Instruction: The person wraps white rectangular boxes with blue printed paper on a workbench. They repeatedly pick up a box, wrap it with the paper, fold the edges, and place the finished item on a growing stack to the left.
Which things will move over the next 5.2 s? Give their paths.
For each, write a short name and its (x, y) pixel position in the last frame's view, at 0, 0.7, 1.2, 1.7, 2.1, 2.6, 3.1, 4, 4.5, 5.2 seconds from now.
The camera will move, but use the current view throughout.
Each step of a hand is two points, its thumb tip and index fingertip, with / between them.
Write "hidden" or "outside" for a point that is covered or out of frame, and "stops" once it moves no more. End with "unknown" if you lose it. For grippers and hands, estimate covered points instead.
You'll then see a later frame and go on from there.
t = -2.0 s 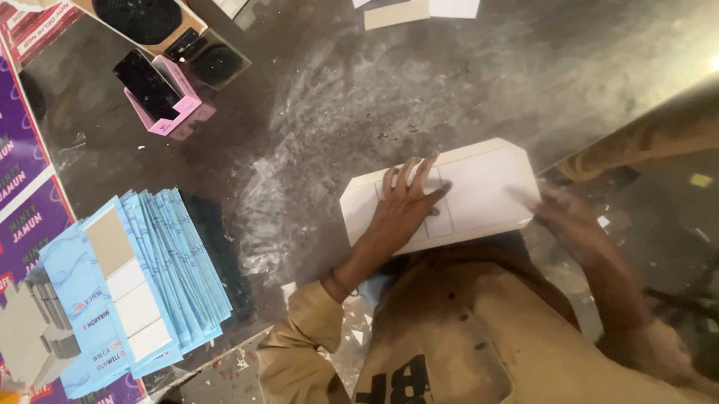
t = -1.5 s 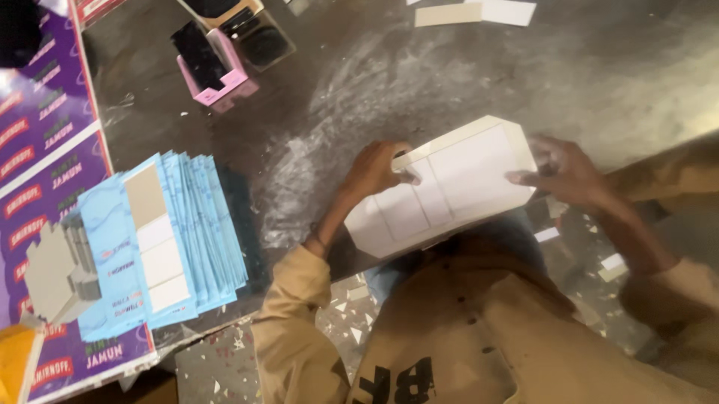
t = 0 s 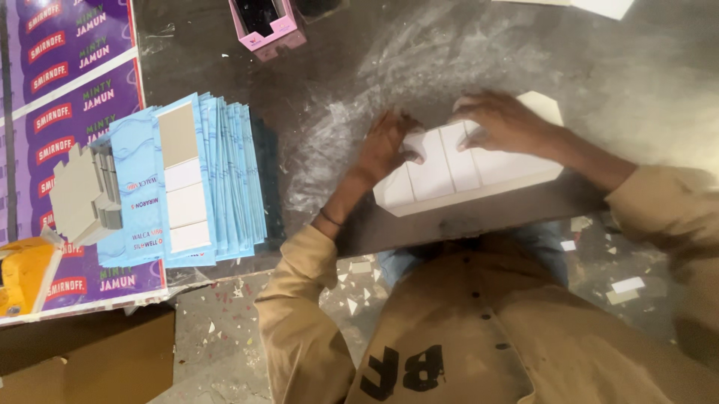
white board panel with blue printed wrap: (470, 154) (473, 160) (478, 160) (481, 166) (542, 178) (521, 164) (475, 140) (479, 152) (493, 148) (493, 150)
left hand: (420, 160)/(421, 125) (410, 164)/(407, 129) (406, 161)/(396, 120) (424, 177)/(412, 131) (469, 233)/(462, 178) (469, 231)/(487, 195) (434, 150)/(420, 86) (433, 160)/(426, 128) (429, 161)/(421, 130) (429, 156)/(433, 134)
right hand: (466, 146)/(457, 122) (434, 169)/(446, 136) (516, 133)/(535, 88) (568, 225)/(547, 232) (519, 234)/(503, 236) (549, 163)/(550, 130) (498, 124)/(487, 95) (482, 145)/(474, 125) (495, 141)/(488, 114) (465, 153)/(469, 128)

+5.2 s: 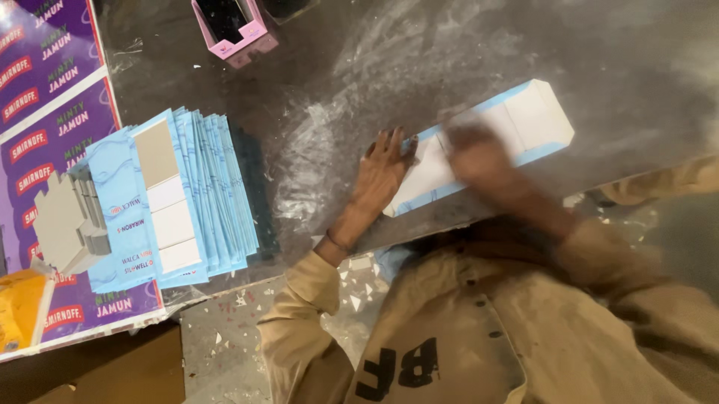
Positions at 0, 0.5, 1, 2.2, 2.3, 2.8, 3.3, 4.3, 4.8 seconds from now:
white board panel with blue printed wrap: (474, 149) (475, 151) (465, 150) (559, 148) (555, 149) (445, 136) (448, 159) (455, 160) (456, 160)
left hand: (411, 160)/(413, 137) (414, 166)/(409, 150) (410, 168)/(399, 164) (500, 260)/(490, 179) (491, 249)/(474, 172) (414, 82)/(418, 73) (413, 100)/(405, 80) (416, 103)/(411, 83) (415, 105)/(409, 90)
right hand: (446, 155)/(447, 128) (489, 129)/(511, 79) (489, 126)/(493, 96) (535, 216)/(526, 216) (531, 211)/(528, 204) (487, 195)/(480, 170) (453, 98)/(449, 67) (459, 101)/(446, 78) (456, 102)/(463, 59)

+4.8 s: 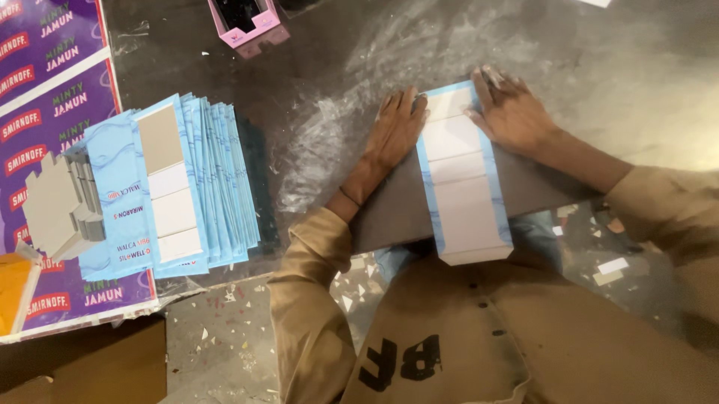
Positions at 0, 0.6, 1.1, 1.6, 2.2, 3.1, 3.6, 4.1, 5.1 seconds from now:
white board panel with blue printed wrap: (463, 172) (464, 171) (468, 176) (479, 145) (449, 164) (460, 182) (466, 189) (478, 192) (468, 198)
left hand: (426, 115)/(421, 99) (419, 118)/(415, 104) (396, 131)/(397, 102) (426, 217)/(419, 205) (402, 104)/(412, 99) (410, 119)/(406, 105) (410, 130)/(406, 120) (422, 162)/(415, 126) (451, 195)/(458, 156)
right hand: (467, 115)/(477, 73) (494, 98)/(505, 62) (534, 246)/(526, 241) (504, 99)/(505, 88) (453, 114)/(450, 89) (457, 129)/(452, 95) (466, 132)/(452, 104) (437, 152)/(437, 117) (471, 138)/(472, 103)

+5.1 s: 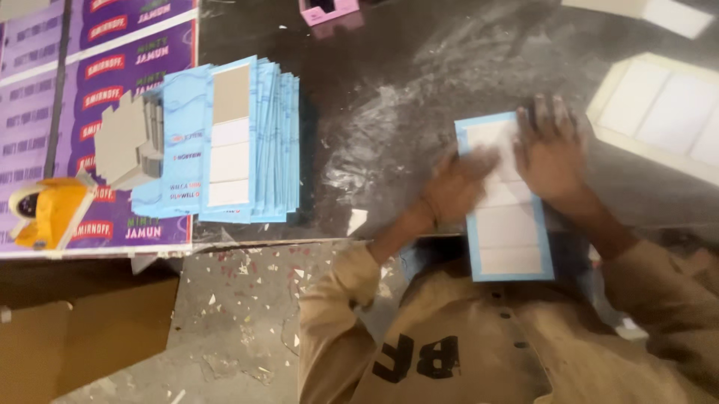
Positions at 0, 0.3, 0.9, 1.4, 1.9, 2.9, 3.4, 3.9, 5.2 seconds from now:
white board panel with blue printed wrap: (504, 196) (504, 182) (206, 147) (244, 139) (244, 137) (257, 143) stops
white board panel with blue printed wrap: (680, 118) (680, 118) (680, 118) (680, 118) (680, 118) (680, 118) outside (678, 219) (528, 166)
left hand: (486, 195)/(500, 157) (513, 241)/(538, 220) (204, 178)/(152, 194) (266, 159)/(198, 134) (280, 133)/(211, 93) (368, 131)/(328, 69) outside (622, 217)/(662, 178) (483, 160)/(488, 127)
right hand: (516, 141)/(524, 108) (526, 130)/(531, 101) (518, 168)/(520, 148) (510, 173)/(512, 146) (507, 173)/(513, 147) (688, 206)/(718, 194) outside outside (552, 151)/(548, 123)

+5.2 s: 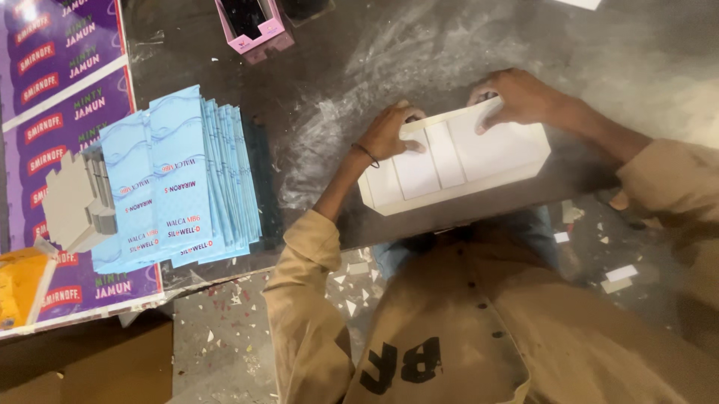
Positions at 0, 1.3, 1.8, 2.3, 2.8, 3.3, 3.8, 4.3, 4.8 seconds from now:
white board panel with blue printed wrap: (455, 157) (464, 157) (467, 162) (460, 182) (419, 157) (421, 172) (450, 147) (456, 153) (458, 154)
left hand: (423, 155)/(421, 123) (407, 187)/(378, 145) (402, 188)/(373, 151) (401, 191)/(383, 162) (358, 159)/(362, 170) (435, 209)/(428, 183) (427, 150)/(419, 117) (419, 155)/(411, 116) (382, 168)/(381, 148)
right hand: (483, 136)/(475, 110) (408, 181)/(415, 139) (496, 135)/(512, 97) (640, 161)/(638, 130) (479, 220)/(456, 221) (476, 153)/(470, 134) (479, 125)/(475, 105) (474, 129)/(470, 104) (481, 131)/(476, 104)

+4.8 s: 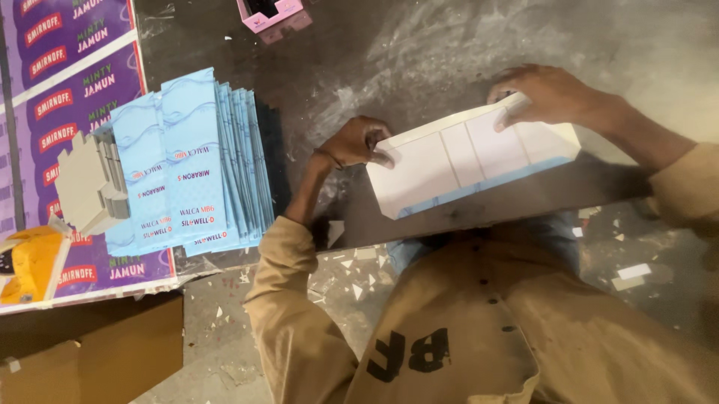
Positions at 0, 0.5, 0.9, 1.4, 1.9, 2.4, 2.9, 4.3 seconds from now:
white board panel with blue printed wrap: (473, 155) (481, 155) (479, 158) (474, 156) (475, 155) (468, 167) (477, 155) (453, 142)
left hand: (393, 167)/(393, 146) (434, 167)/(431, 127) (431, 166)/(430, 136) (424, 165)/(426, 144) (389, 174)/(383, 154) (378, 182)/(367, 155) (400, 200)/(387, 186) (400, 71)/(403, 70)
right hand: (499, 133)/(495, 103) (503, 131)/(496, 104) (522, 129)/(496, 109) (441, 174)/(442, 148) (521, 125)/(536, 89) (607, 185)/(596, 176) (517, 197)/(501, 175) (464, 78)/(468, 59)

